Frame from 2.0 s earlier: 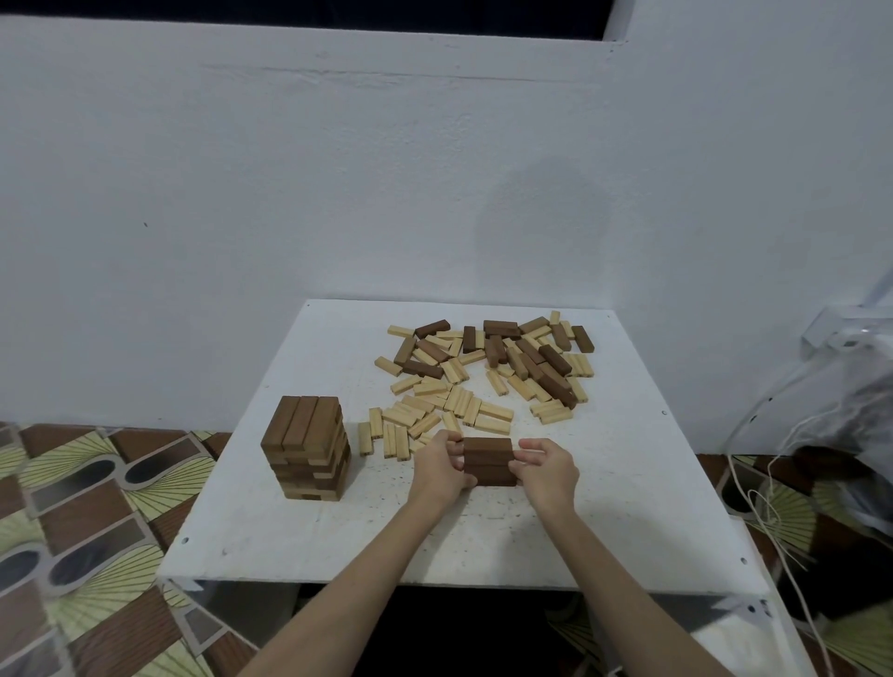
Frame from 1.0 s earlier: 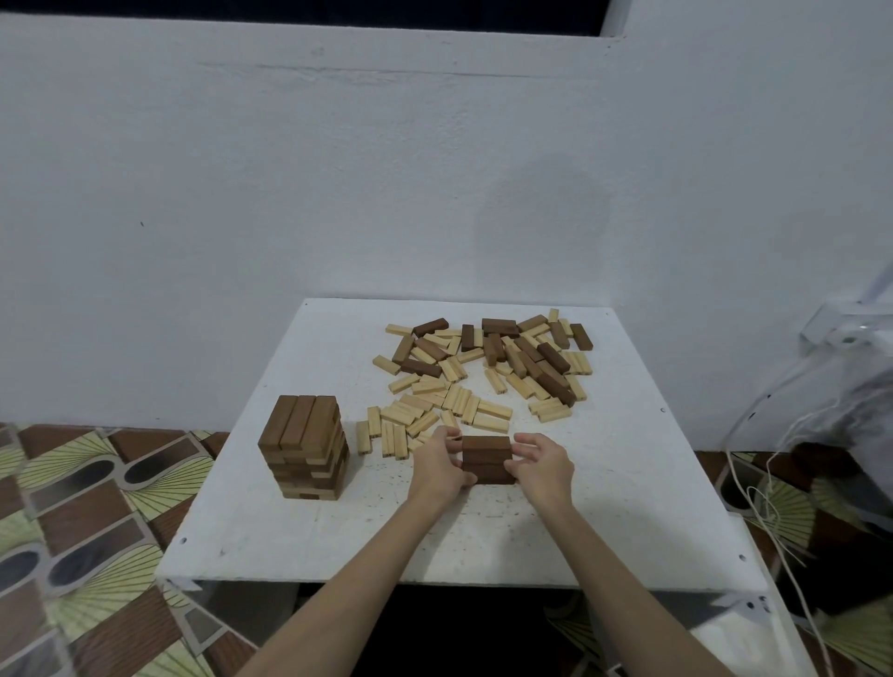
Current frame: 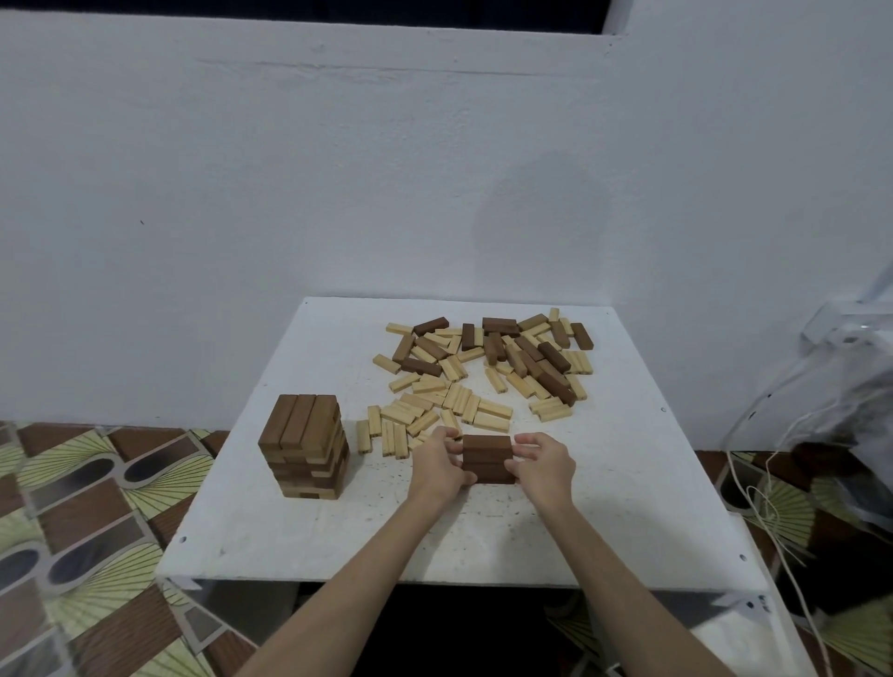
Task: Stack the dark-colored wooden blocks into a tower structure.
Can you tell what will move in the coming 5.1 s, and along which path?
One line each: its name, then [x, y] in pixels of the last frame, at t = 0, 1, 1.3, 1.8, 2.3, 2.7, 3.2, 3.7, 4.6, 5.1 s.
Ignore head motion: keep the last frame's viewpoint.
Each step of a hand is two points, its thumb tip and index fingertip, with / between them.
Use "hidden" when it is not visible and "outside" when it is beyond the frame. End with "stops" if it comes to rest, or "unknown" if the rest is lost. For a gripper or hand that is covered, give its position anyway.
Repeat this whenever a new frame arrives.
dark brown wooden block: [487, 472] [456, 410] [385, 393] [301, 412] [297, 422] stops
dark brown wooden block: [487, 455] [455, 392] [386, 375] [303, 393] [299, 405] [299, 408] [297, 409] [308, 408] stops
dark brown wooden block: [486, 441] [457, 378] [386, 360] [305, 378] [302, 391] [302, 394] [300, 395] [313, 394] stops
left hand: [474, 476]/[458, 435] [438, 418]/[423, 372] [365, 403]/[347, 350] [273, 424]/[261, 369] [265, 436]/[262, 380] [265, 438]/[262, 383] [273, 471]/[287, 350] [298, 466]/[316, 353] [281, 471]/[301, 348] [279, 466]/[298, 351]
right hand: [509, 465]/[515, 442] [479, 404]/[491, 382] [410, 385]/[425, 361] [322, 403]/[343, 379] [315, 416]/[340, 393] [317, 416]/[342, 393] [313, 457]/[332, 339] [304, 466]/[315, 346] stops

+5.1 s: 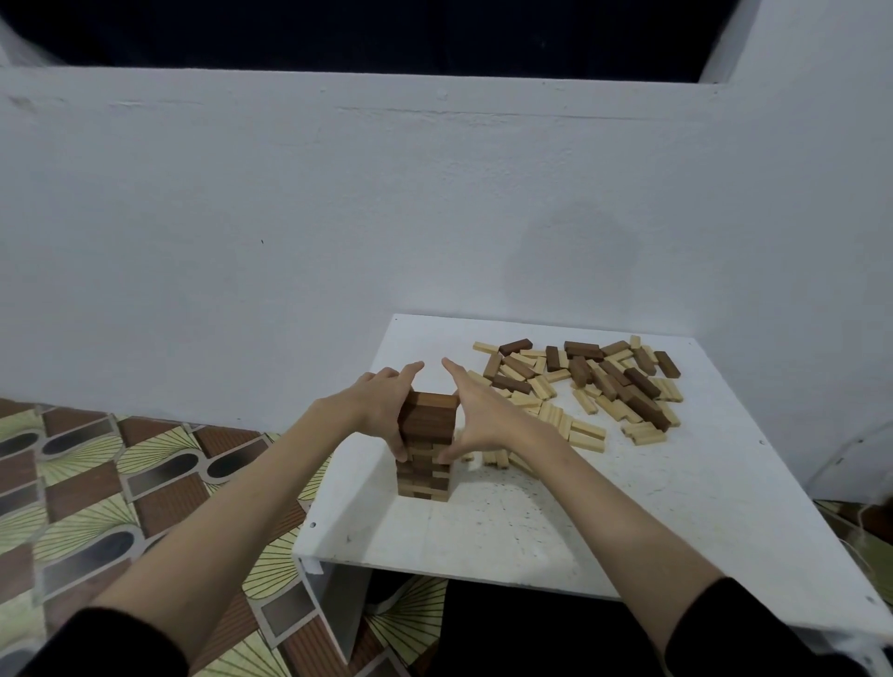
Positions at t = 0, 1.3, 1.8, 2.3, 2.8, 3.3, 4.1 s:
left hand: [408, 463]/[420, 360] [405, 325]/[386, 383] [403, 328]/[382, 385] [405, 337]/[380, 393] [418, 457]/[412, 359] [418, 463]/[423, 357] [421, 458]/[424, 358]
right hand: [434, 465]/[442, 356] [462, 331]/[466, 366] [466, 332]/[468, 369] [459, 345]/[461, 384] [434, 461]/[468, 348] [417, 464]/[438, 349] [416, 456]/[438, 349]

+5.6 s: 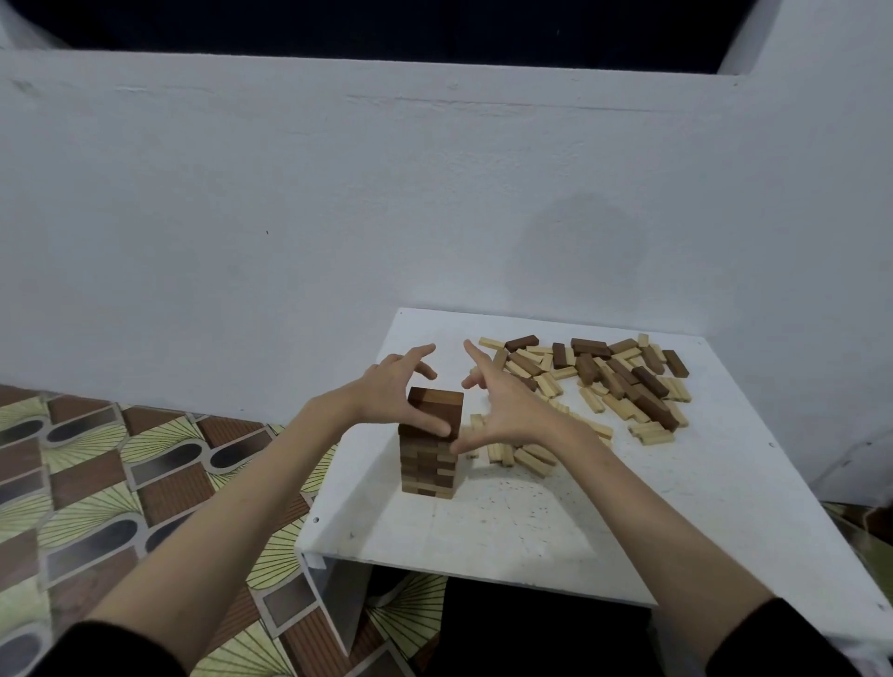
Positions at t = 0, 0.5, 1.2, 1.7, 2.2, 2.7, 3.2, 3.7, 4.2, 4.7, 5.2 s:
medium brown wooden block: [586, 367] [586, 367] [605, 357] [597, 358] [586, 368] [598, 446] [598, 483] stops
very dark brown wooden block: [650, 381] [650, 381] [650, 381] [650, 381] [650, 372] [615, 458] [610, 482] stops
dark brown wooden block: [650, 399] [650, 399] [656, 392] [690, 374] [683, 407] [675, 445] [666, 491] [634, 476] [628, 480] stops
left hand: [452, 426]/[437, 346] [546, 377]/[548, 365] [603, 372]/[596, 362] [585, 373]/[580, 367] [582, 384]/[574, 351] [615, 485]/[585, 423] [617, 515]/[572, 460] [620, 511]/[576, 454] [620, 509]/[578, 454] [614, 507]/[581, 451] [613, 514]/[589, 438]
right hand: [444, 448]/[466, 339] [597, 424]/[592, 399] [648, 410]/[658, 392] [686, 380]/[686, 367] [652, 381]/[660, 385] [613, 466]/[630, 472] [637, 460]/[645, 462] [627, 475]/[634, 468] [620, 475]/[627, 468] [617, 480]/[626, 472] [626, 512]/[618, 438]

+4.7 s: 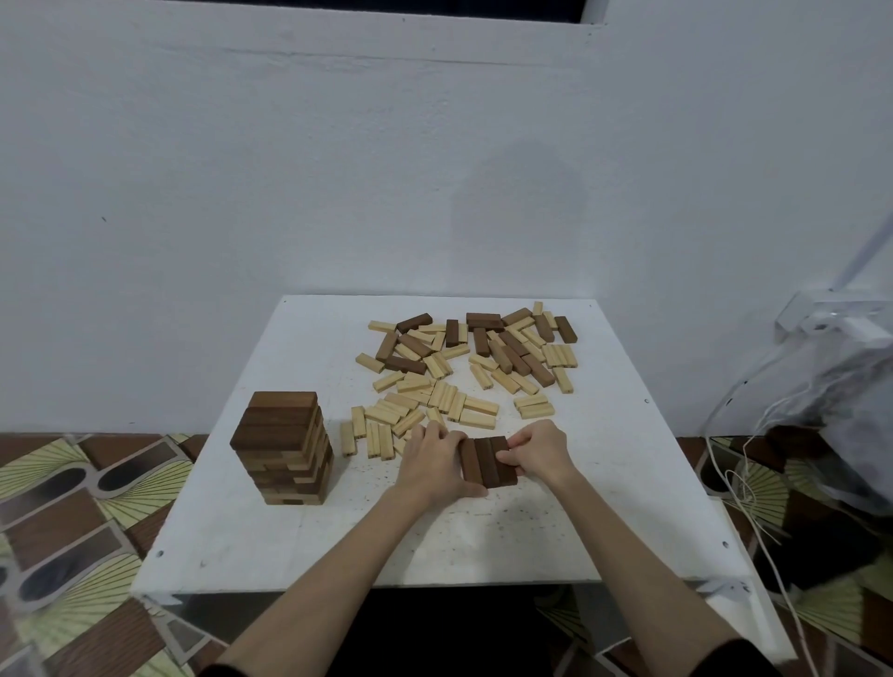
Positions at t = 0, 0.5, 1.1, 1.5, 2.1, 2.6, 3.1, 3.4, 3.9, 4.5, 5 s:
medium brown wooden block: [470, 462] [466, 462] [471, 460] [469, 459] [423, 395] [266, 395] [243, 411] stops
very dark brown wooden block: [487, 462] [484, 464] [484, 462] [484, 461] [443, 398] [292, 396] [269, 411] stops
dark brown wooden block: [504, 461] [501, 461] [499, 459] [499, 459] [464, 397] [316, 395] [292, 409] stops
left hand: [491, 487]/[464, 432] [488, 495]/[469, 419] [493, 491]/[474, 416] [494, 492]/[473, 413] [446, 433]/[436, 344] [289, 429]/[297, 335] [264, 446]/[275, 356] [264, 451]/[273, 351] [260, 453]/[263, 353] [275, 448]/[273, 349] [258, 452]/[259, 351]
right hand: [498, 458]/[509, 448] [500, 491]/[497, 415] [491, 494]/[478, 404] [487, 493]/[478, 405] [436, 431]/[440, 325] [282, 430]/[294, 316] [257, 447]/[266, 337] [258, 452]/[274, 337] [268, 455]/[288, 341] [266, 450]/[282, 339] [273, 455]/[289, 339]

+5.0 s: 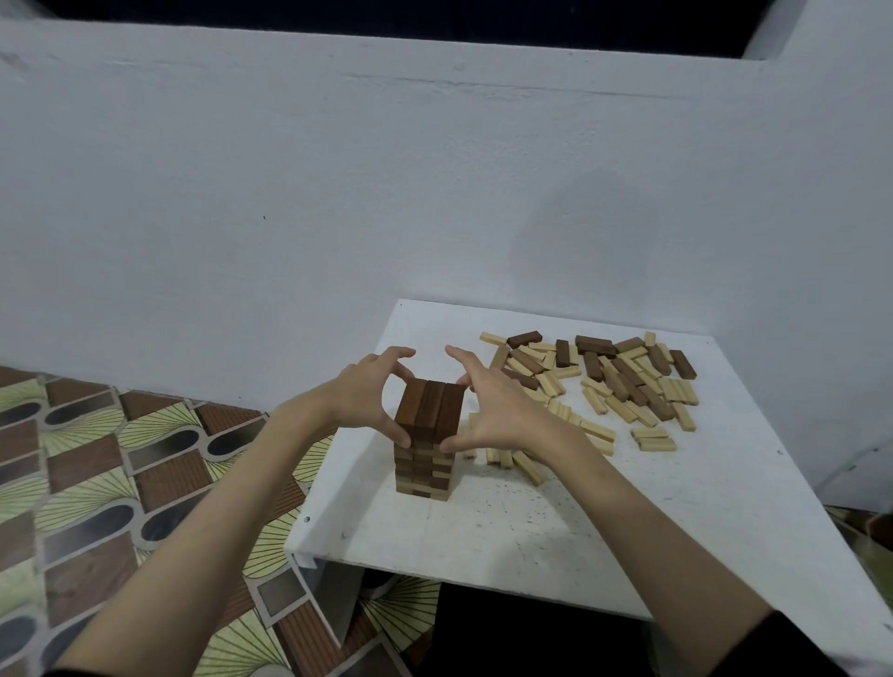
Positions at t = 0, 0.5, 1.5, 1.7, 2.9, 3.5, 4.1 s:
left hand: [415, 442]/[415, 349] [429, 447]/[430, 352] [450, 403]/[412, 345] [406, 327]/[387, 366] [407, 437]/[400, 345] [430, 446]/[433, 345] [426, 448]/[428, 346]
right hand: [431, 446]/[447, 342] [429, 446]/[441, 340] [441, 434]/[467, 339] [466, 340]/[485, 360] [441, 455]/[475, 340] [425, 451]/[451, 338] [427, 445]/[451, 334]

